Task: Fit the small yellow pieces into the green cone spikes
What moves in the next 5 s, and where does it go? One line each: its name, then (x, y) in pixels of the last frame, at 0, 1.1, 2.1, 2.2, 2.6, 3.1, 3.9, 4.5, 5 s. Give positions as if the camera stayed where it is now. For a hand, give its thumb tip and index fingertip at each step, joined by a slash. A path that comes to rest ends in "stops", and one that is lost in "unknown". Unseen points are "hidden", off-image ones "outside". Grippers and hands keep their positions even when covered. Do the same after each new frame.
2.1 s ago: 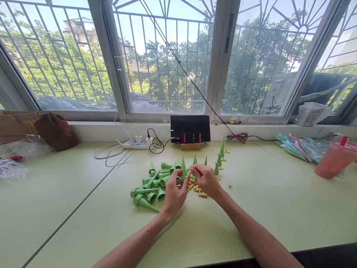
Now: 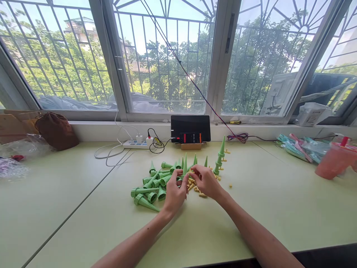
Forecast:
left hand: (189, 175)/(186, 174) (190, 176)/(186, 172) (185, 173)/(184, 174) (186, 173)/(184, 175) (187, 175)/(185, 173) (190, 177)/(187, 172) (187, 173)/(184, 172) (184, 171)/(182, 174) (182, 170)/(180, 171)
right hand: (191, 173)/(190, 174) (192, 172)/(195, 180) (189, 175)/(186, 172) (189, 176)/(187, 174) (191, 173)/(194, 181) (191, 170)/(196, 180) (192, 169)/(192, 173) (191, 171)/(191, 175) (188, 173)/(189, 175)

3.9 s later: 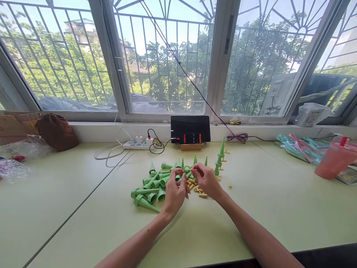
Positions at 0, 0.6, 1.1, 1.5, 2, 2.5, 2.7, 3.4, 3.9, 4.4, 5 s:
left hand: (187, 174)/(184, 173) (184, 172)/(182, 174) (182, 171)/(180, 172) (188, 167)/(183, 165) (185, 172)/(182, 169) (186, 174)/(183, 169) (186, 176)/(184, 169) (188, 176)/(186, 166) (190, 178)/(188, 169) (190, 179)/(187, 170) (180, 167)/(184, 179)
right hand: (192, 170)/(192, 174) (191, 171)/(191, 176) (188, 173)/(189, 176) (192, 170)/(190, 173) (191, 172)/(189, 174) (190, 172)/(188, 174) (190, 173)/(188, 176) (192, 170)/(197, 180) (193, 169)/(197, 179) (191, 171)/(192, 176) (192, 170)/(191, 176)

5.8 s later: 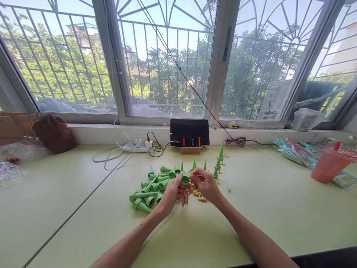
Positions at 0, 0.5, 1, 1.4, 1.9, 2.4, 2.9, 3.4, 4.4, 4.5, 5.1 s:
left hand: (184, 173)/(191, 190) (187, 176)/(187, 185) (192, 184)/(188, 187) (194, 185)/(192, 183) (193, 185)/(194, 181) (192, 185)/(193, 182) (191, 184)/(192, 177) (190, 183)/(194, 178) (187, 175)/(189, 190) (189, 176)/(190, 190) (191, 181)/(189, 190)
right hand: (190, 176)/(191, 179) (191, 174)/(193, 180) (193, 173)/(196, 180) (193, 172)/(197, 179) (192, 174)/(195, 177) (192, 173)/(196, 175) (193, 172)/(196, 179) (193, 173)/(198, 181) stops

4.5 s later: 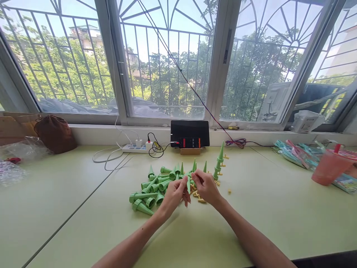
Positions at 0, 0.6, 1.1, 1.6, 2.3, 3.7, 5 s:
left hand: (189, 177)/(190, 192) (191, 182)/(189, 191) (195, 187)/(194, 186) (195, 187)/(196, 182) (190, 184)/(195, 181) (185, 180)/(188, 176) (187, 180)/(185, 173)

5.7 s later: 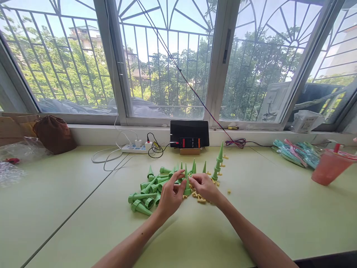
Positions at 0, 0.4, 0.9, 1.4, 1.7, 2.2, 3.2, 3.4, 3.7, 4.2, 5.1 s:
left hand: (186, 181)/(185, 171) (187, 181)/(187, 173) (187, 182)/(187, 174) (187, 183)/(187, 174) (187, 184)/(188, 174) (189, 186)/(189, 177) (195, 190)/(192, 190) (196, 191)/(188, 185) (197, 190)/(188, 191) (199, 191)/(190, 192) (194, 189)/(187, 192)
right hand: (189, 178)/(197, 188) (189, 180)/(197, 187) (189, 179)/(197, 188) (189, 178)/(196, 187) (189, 178)/(197, 187) (190, 178)/(197, 187) (192, 173)/(199, 183) stops

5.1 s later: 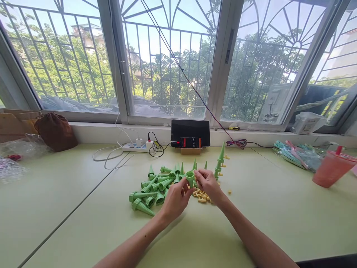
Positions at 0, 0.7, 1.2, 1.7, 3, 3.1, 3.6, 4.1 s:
green cone spike: (190, 179) (188, 182) (185, 185) (186, 183) (190, 182) stops
left hand: (195, 188)/(188, 192) (190, 186)/(190, 182) (183, 175)/(182, 173) (185, 176)/(186, 180) (190, 176)/(188, 180) (189, 176)/(187, 181) (187, 175)/(185, 181) (186, 174)/(185, 182)
right hand: (194, 171)/(199, 181) (192, 174)/(198, 184) (188, 178)/(196, 187) (191, 176)/(198, 185) (194, 171)/(200, 182) stops

